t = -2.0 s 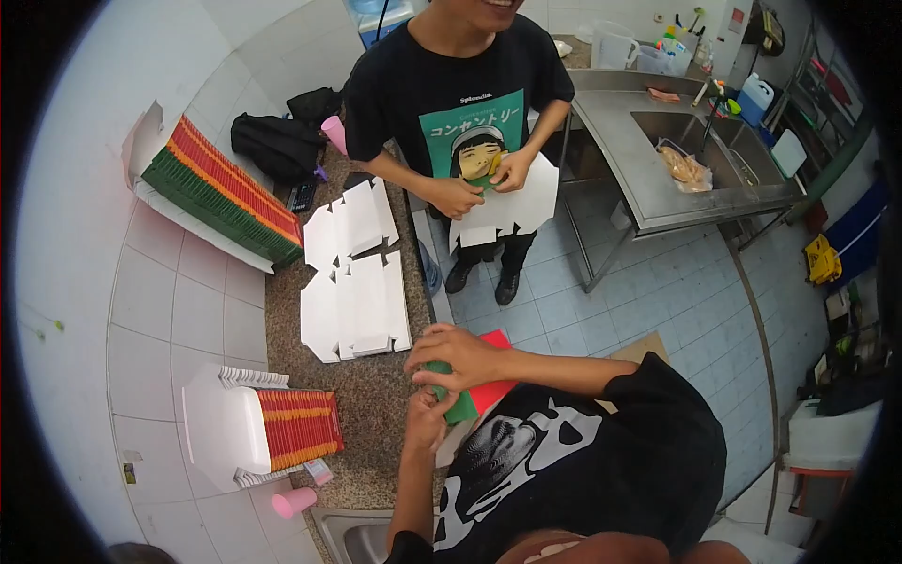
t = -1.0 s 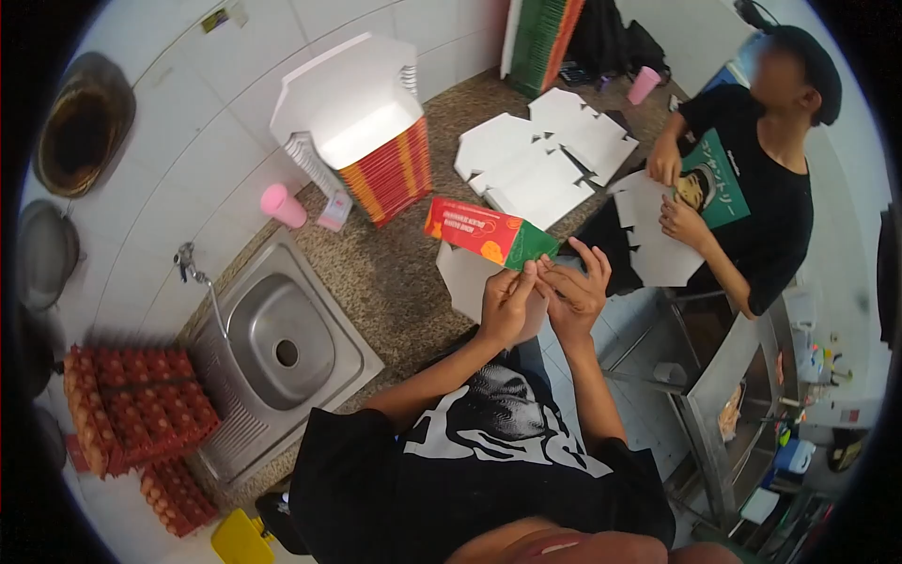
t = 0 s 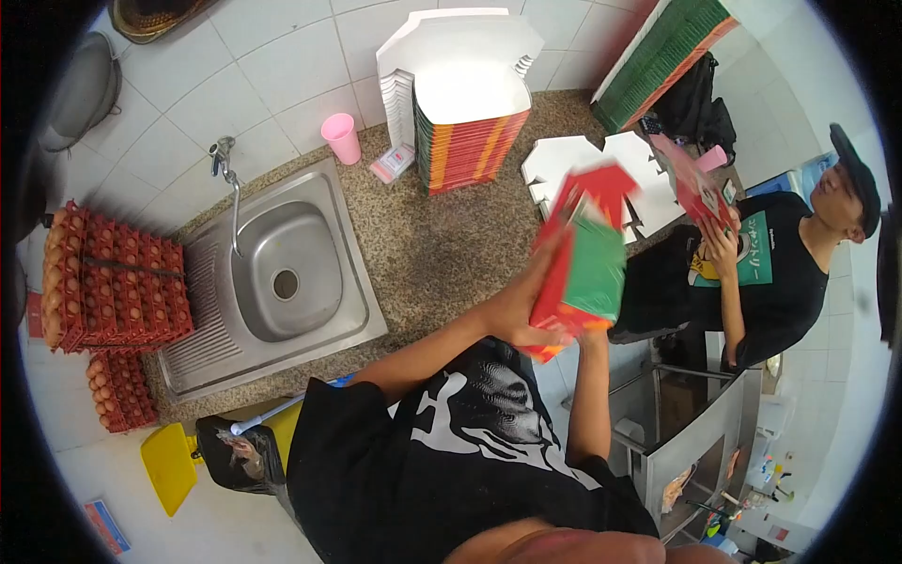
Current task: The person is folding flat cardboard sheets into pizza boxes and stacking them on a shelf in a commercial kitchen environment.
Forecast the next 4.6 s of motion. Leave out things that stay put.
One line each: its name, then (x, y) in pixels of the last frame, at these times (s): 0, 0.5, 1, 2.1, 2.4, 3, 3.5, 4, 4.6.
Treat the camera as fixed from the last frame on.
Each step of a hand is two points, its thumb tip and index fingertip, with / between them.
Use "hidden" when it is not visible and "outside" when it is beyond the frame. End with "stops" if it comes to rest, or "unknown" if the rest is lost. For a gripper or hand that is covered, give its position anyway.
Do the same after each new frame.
red and green cardboard food box: (581, 261) (593, 188) (460, 76) (471, 87) (475, 80) (487, 88) (475, 86) (460, 77) (472, 79)
left hand: (563, 334)/(551, 223) (428, 138)/(430, 116) (450, 154)/(442, 142) (464, 161)/(450, 154) (461, 158)/(437, 129) (472, 158)/(435, 116) (462, 154)/(432, 116) (447, 82)/(422, 82) (419, 82)/(427, 76)
right hand: (573, 274)/(585, 241) (569, 157)/(561, 138) (498, 87)/(509, 76) (467, 147)/(475, 144) (449, 130)/(467, 127) (444, 112)/(458, 106) (435, 130)/(449, 127) (523, 66)/(524, 82) (533, 75)/(530, 81)

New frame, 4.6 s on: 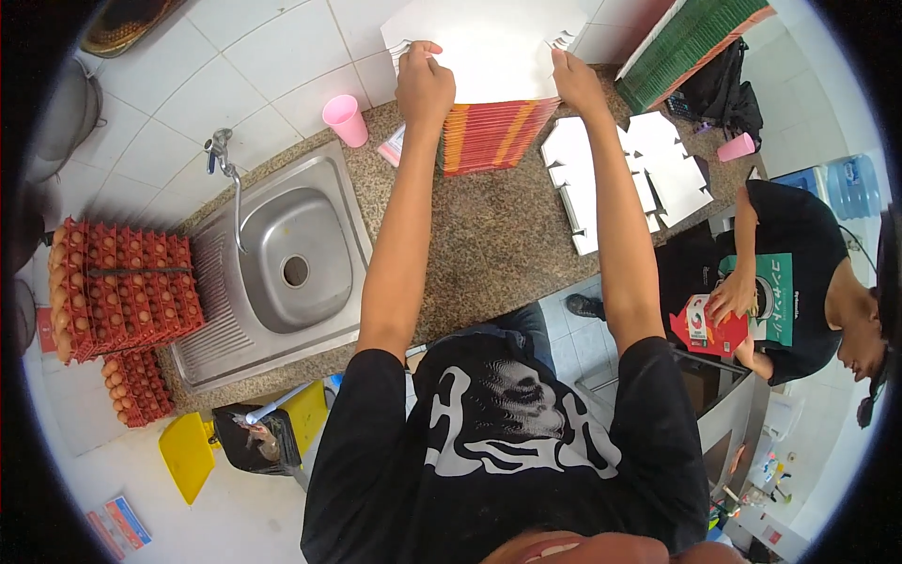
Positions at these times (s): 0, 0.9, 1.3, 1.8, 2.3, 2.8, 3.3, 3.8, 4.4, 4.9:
red and green cardboard food box: (581, 183) (581, 183) (600, 186) (603, 188) (627, 172) (630, 201) (621, 203) (594, 211) (535, 251) (605, 256)
left hand: (427, 59)/(436, 52) (419, 60)/(430, 53) (414, 56)/(425, 49) (457, 215)/(459, 206) (522, 230)/(524, 228) (578, 215)/(578, 205) (569, 217)/(569, 204) (507, 228)/(508, 223) (436, 265)/(438, 258) (482, 237)/(481, 228)
right hand: (556, 51)/(553, 57) (564, 135)/(578, 137) (574, 224)/(586, 204) (586, 221)/(590, 215) (635, 204)/(637, 203) (576, 231)/(579, 221) (575, 233)/(573, 223) (661, 199)/(659, 194) (605, 211)/(602, 193) (583, 321)/(590, 290)

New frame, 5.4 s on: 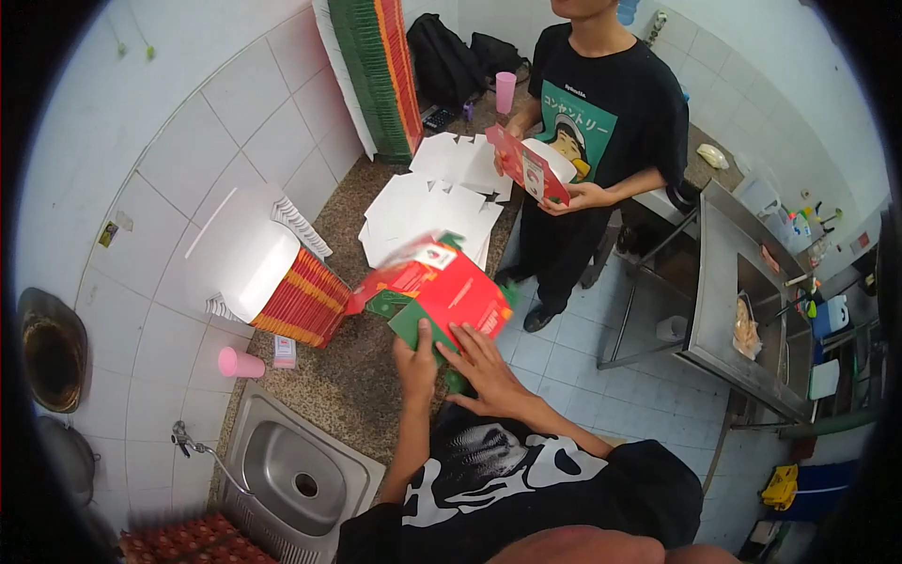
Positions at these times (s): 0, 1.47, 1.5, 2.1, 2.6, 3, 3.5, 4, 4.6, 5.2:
red and green cardboard food box: (440, 299) (405, 318) (404, 316) (460, 387) (443, 380) (430, 336) (486, 394) (480, 396) (406, 331) (382, 340)
left hand: (436, 326)/(432, 316) (440, 330)/(454, 328) (444, 330)/(457, 328) (434, 372)/(429, 358) (431, 363)/(419, 346) (390, 383)/(395, 359) (477, 407)/(487, 406) (460, 388)/(469, 402) (388, 348)/(395, 340) (404, 350)/(423, 345)
right hand: (458, 386)/(446, 345) (458, 350)/(456, 333) (459, 347)/(458, 332) (459, 371)/(450, 354) (443, 403)/(438, 359) (486, 318)/(483, 317) (467, 372)/(456, 361) (473, 373)/(464, 361) (446, 392)/(436, 388) (429, 353)/(425, 327)

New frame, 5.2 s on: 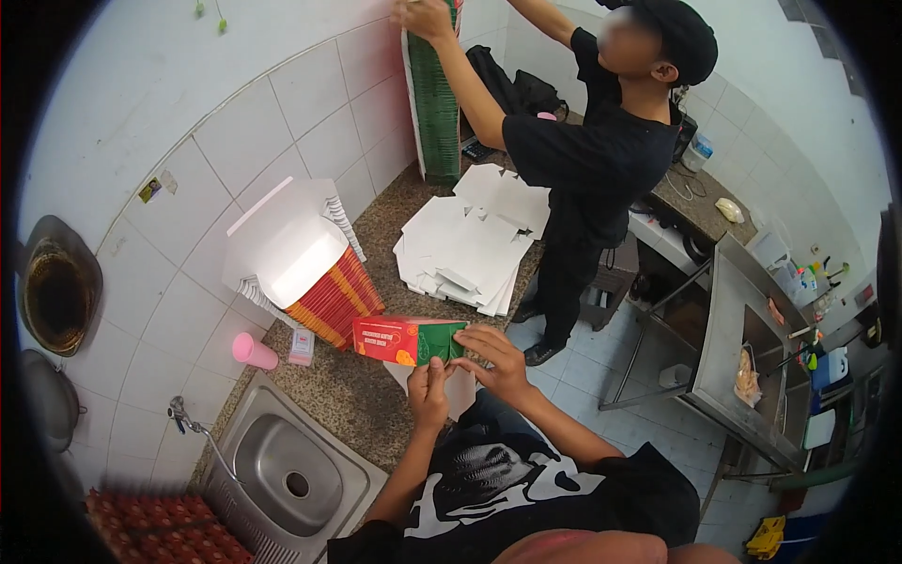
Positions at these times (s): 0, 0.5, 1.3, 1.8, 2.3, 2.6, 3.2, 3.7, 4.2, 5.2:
red and green cardboard food box: (413, 347) (423, 339) (411, 341) (426, 347) (472, 393) (471, 383) (467, 383) (430, 349) (457, 338) (492, 332)
left hand: (433, 359)/(450, 357) (418, 355)/(422, 341) (413, 354)/(426, 340) (424, 363)/(438, 350) (393, 388)/(429, 358) (434, 418)/(443, 386) (432, 442)/(440, 410) (444, 425)/(449, 401) (406, 377)/(404, 350) (325, 317)/(316, 303)
right hand: (458, 364)/(458, 339) (464, 383)/(454, 363) (445, 374)/(442, 357) (441, 366)/(451, 356) (472, 351)/(463, 323) (510, 301)/(472, 314) (511, 297)/(485, 311) (496, 331)/(493, 324) (508, 340)/(495, 336) (510, 356)/(510, 340)

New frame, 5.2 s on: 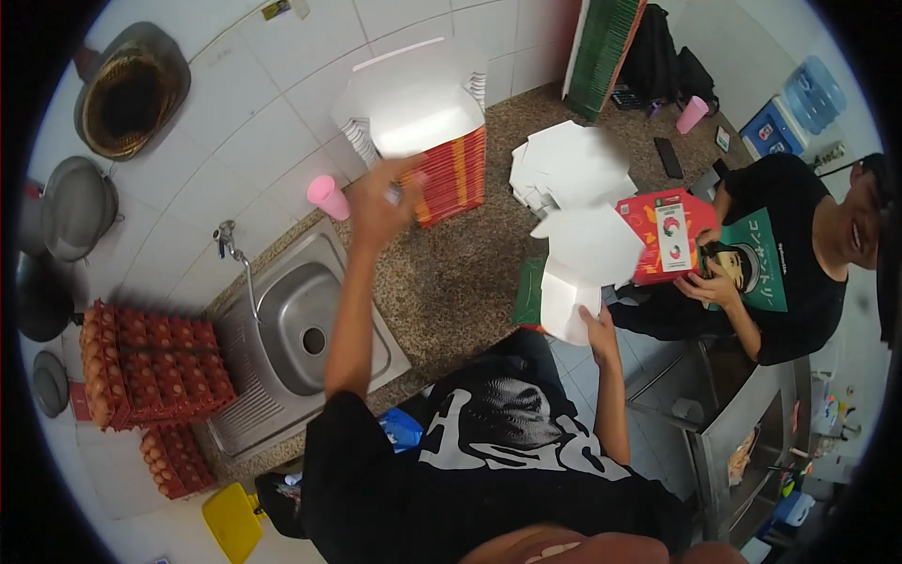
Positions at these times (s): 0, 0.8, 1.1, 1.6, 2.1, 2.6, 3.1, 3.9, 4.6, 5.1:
red and green cardboard food box: (575, 275) (401, 113) (395, 113) (377, 122) (391, 107) (390, 104) (393, 110) (428, 118) (425, 122) (464, 102)
left hand: (432, 185)/(428, 168) (435, 193)/(425, 180) (441, 184)/(423, 184) (451, 186)/(435, 191) (449, 190)/(413, 167) (449, 188)/(404, 161) (450, 186)/(405, 162) (379, 121)/(382, 123) (379, 134)/(382, 127) (362, 156)/(366, 149)
right hand: (581, 307)/(586, 292) (474, 100)/(476, 85) (479, 102)/(480, 88) (452, 175)/(460, 168) (410, 155)/(420, 144) (424, 159)/(425, 148) (416, 127)/(428, 125) (485, 97)/(493, 105) (485, 100)/(492, 108) (515, 139)/(523, 145)

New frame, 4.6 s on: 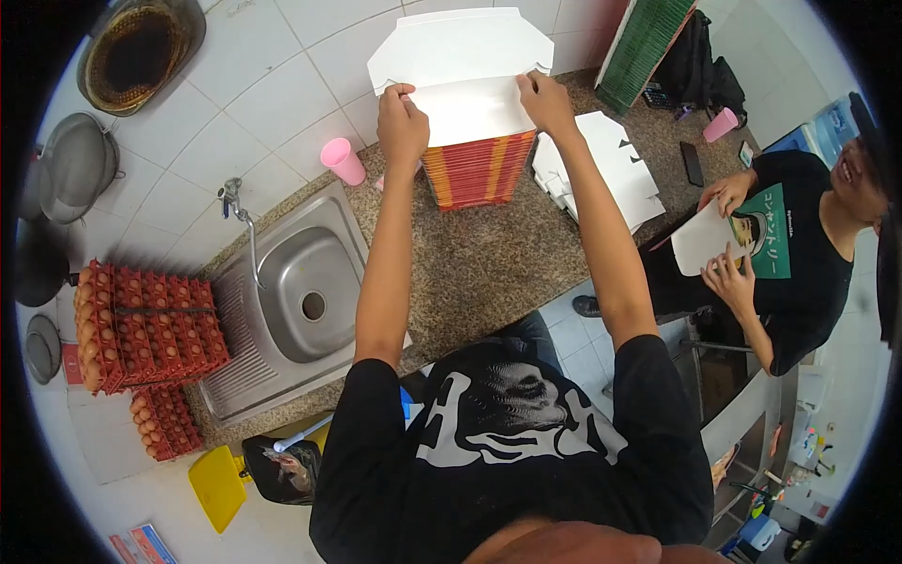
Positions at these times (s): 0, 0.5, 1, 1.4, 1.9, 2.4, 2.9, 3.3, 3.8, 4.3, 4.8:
red and green cardboard food box: (468, 96) (512, 81) stops
red and green cardboard food box: (609, 169) (609, 169) (594, 173) (615, 185) (593, 193) (585, 243) (622, 246) (573, 250) (588, 259) (565, 238) (575, 250)
left hand: (406, 99)/(410, 92) (385, 120)/(389, 113) (445, 276)/(445, 270) (446, 268)/(445, 265) (540, 256)/(533, 230) (525, 257)/(507, 225) (579, 259)/(579, 250) (593, 264)/(591, 256) (579, 255)/(582, 248) (575, 260)/(583, 264) (576, 280)/(582, 280)
right hand: (521, 78)/(527, 86) (545, 121)/(551, 128) (565, 221)/(577, 205) (590, 209)/(595, 209) (561, 252)/(562, 250) (615, 283)/(616, 278) (556, 340)/(584, 290) (598, 309)/(597, 290) (576, 334)/(588, 306) (588, 300)/(601, 278) (580, 297)/(586, 279)

